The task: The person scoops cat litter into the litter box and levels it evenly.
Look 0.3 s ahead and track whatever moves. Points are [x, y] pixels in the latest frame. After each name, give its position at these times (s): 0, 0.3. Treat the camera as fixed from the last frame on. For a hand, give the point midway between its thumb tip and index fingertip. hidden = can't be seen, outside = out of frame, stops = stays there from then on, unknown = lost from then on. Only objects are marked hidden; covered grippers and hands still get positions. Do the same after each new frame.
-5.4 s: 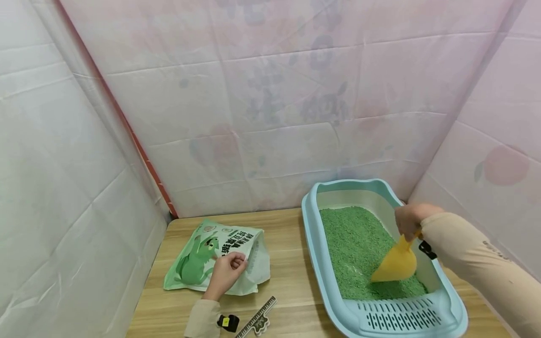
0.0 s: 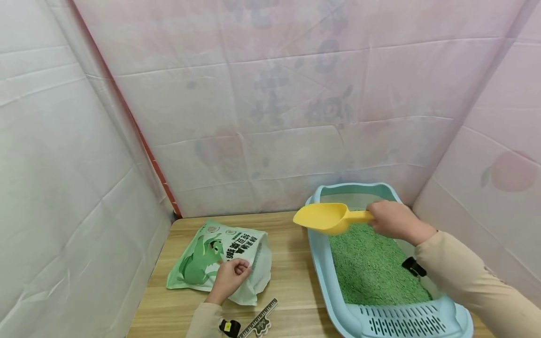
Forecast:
yellow plastic scoop: [333, 218] [318, 220]
right hand: [382, 224] [363, 226]

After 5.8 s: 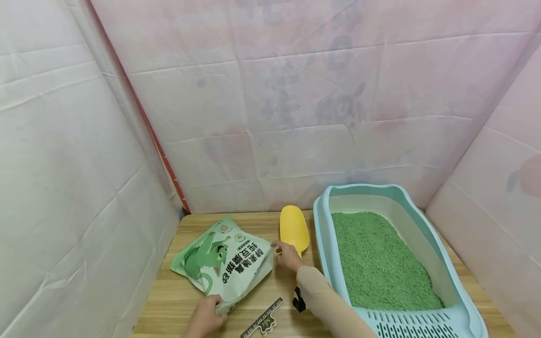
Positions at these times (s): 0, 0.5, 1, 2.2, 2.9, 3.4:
left hand: [229, 319] [226, 315] [216, 304] [207, 310] stops

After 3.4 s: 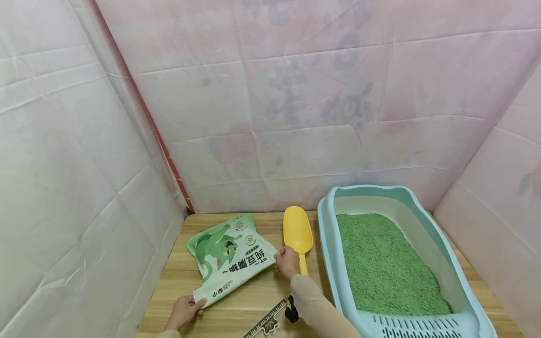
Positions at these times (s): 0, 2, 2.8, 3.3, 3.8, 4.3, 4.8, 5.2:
long metal bag clip: [267, 321] [265, 320] [258, 316] [252, 303] [249, 289] [243, 282] stops
left hand: [210, 308] [210, 309] [211, 309] [210, 309] [211, 309] [210, 309] [212, 304] [223, 302]
right hand: [284, 260] [279, 336] [270, 324] [264, 312] [261, 300] [255, 291] stops

